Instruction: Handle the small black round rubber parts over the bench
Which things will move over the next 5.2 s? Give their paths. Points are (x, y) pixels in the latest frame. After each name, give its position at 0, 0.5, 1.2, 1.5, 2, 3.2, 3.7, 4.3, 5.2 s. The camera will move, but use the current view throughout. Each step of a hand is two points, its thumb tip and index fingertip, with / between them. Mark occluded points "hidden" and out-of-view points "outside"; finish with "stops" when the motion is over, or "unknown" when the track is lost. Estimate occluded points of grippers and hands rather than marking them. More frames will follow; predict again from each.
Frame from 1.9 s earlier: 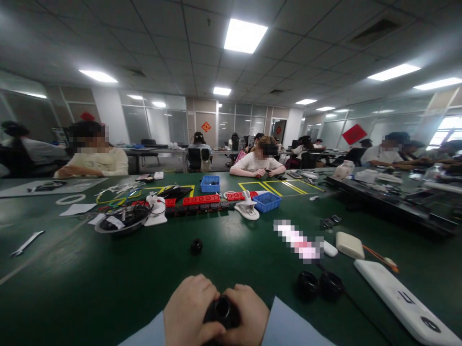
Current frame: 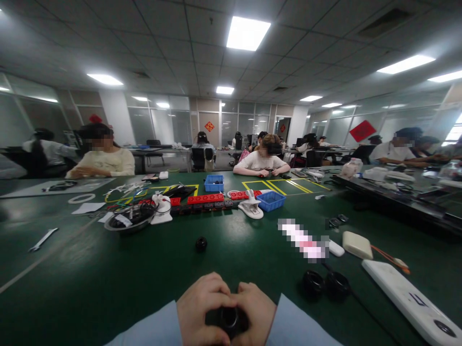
black round cable gland: (229, 317) (230, 313) (228, 339) (226, 334) (227, 307) (229, 312) (228, 322) (227, 324) (228, 338)
left hand: outside/(239, 307) (247, 331)/(226, 304) outside/(244, 330) outside/(238, 324) (229, 325)/(226, 301) (231, 334)/(229, 301) outside/(235, 309) outside/(226, 314) outside/(243, 331)
right hand: outside/(222, 316) outside/(230, 313) outside/(226, 336) outside/(226, 333) (220, 342)/(228, 309) outside/(223, 311) outside/(230, 321) outside/(226, 324) outside/(224, 332)

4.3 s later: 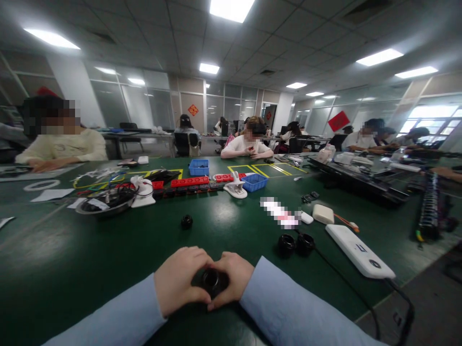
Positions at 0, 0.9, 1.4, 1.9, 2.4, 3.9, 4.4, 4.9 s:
black round cable gland: (212, 281) (213, 290) (211, 289) (211, 285) (213, 272) (281, 316) (301, 271) (302, 266)
left hand: (213, 305)/(211, 273) (207, 306)/(225, 282) (208, 308)/(223, 281) (210, 310)/(218, 276) (221, 286)/(206, 270) outside/(181, 307) outside/(180, 308) unknown
right hand: (207, 316)/(211, 282) (212, 322)/(210, 288) (211, 323)/(212, 289) (209, 320)/(210, 286) (207, 298)/(217, 274) (276, 324)/(265, 310) (294, 271)/(291, 259) (295, 267)/(294, 251)

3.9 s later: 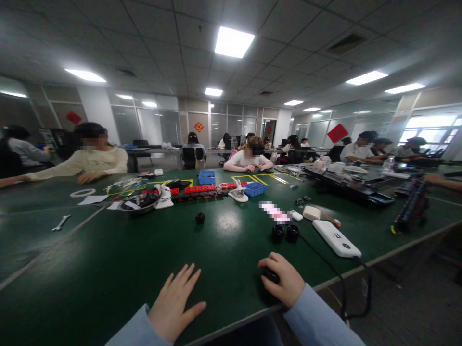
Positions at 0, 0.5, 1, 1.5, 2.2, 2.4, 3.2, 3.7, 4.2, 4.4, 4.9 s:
black round cable gland: (271, 275) (288, 249) (288, 245) (289, 250) stops
small black round cable gland: (200, 218) (200, 218) (200, 218) (200, 218) (199, 219) (199, 219) (211, 229) (217, 256) stops
right hand: (267, 277)/(259, 270) (281, 248)/(280, 241) (282, 245)/(282, 235) (282, 246)/(282, 237) (193, 222)/(198, 208) (197, 219)/(199, 212) (208, 228)/(212, 227) (216, 258)/(216, 255) (229, 256)/(228, 237) (309, 225)/(298, 219) (286, 228)/(271, 221)

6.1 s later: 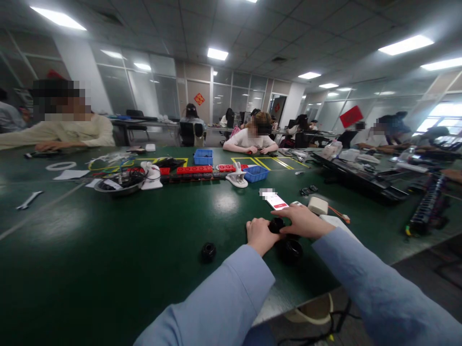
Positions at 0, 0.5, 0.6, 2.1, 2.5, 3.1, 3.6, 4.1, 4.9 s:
black round cable gland: (276, 226) (274, 219) (275, 217) hidden (285, 209) (283, 208) (281, 204) (280, 208) (275, 226)
left hand: (285, 234)/(273, 231) (283, 228)/(275, 223) (285, 223)/(276, 219) (278, 201)/(284, 208) (277, 195)/(281, 212) (273, 201)/(281, 213) (273, 196)/(279, 204) (265, 200)/(273, 207) (263, 209)/(266, 211)
right hand: (279, 229)/(272, 215) (274, 220)/(270, 213) (274, 214)/(269, 209) (286, 202)/(284, 206) (283, 208)/(282, 202) (279, 211)/(280, 207) (279, 203)/(279, 206) (278, 198)/(282, 204) (295, 232)/(291, 223)

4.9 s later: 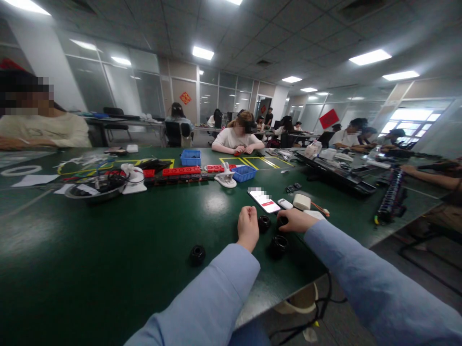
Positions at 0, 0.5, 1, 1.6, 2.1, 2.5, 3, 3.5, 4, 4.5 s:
black round cable gland: (282, 222) (288, 209) (278, 204) (270, 204) (275, 202) (280, 204) (279, 201) (278, 213) (277, 214) (281, 221)
left hand: (252, 208)/(255, 210) (255, 206)/(257, 207) (264, 193)/(276, 209) (257, 196)/(269, 209) (266, 195)/(270, 206) (262, 190)/(281, 212) (271, 193)/(278, 209) (281, 209)/(274, 207) (267, 204)/(271, 210) (262, 213)/(263, 222)
right hand: (282, 228)/(279, 220) (285, 214)/(280, 207) (271, 198)/(272, 198) (270, 207)/(264, 192) (271, 202)/(271, 204) (280, 205)/(280, 199) (279, 197)/(279, 200) (272, 200)/(275, 216) (273, 201)/(275, 211) (281, 224)/(278, 214)

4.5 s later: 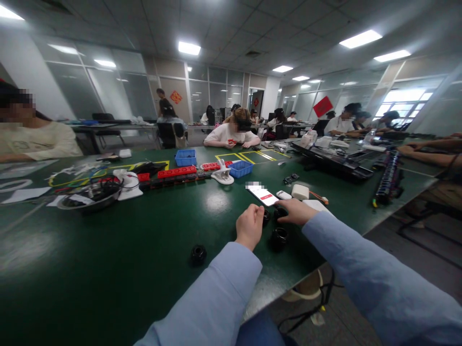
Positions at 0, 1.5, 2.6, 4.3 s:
black round cable gland: (279, 238) (277, 229) (282, 230) (278, 225)
left hand: (260, 207)/(262, 216) (264, 217)/(278, 232) (280, 220)/(283, 227) (283, 225)/(277, 223)
right hand: (280, 216)/(276, 207) (279, 233)/(270, 216) (284, 220)/(283, 227) (280, 215)/(279, 232)

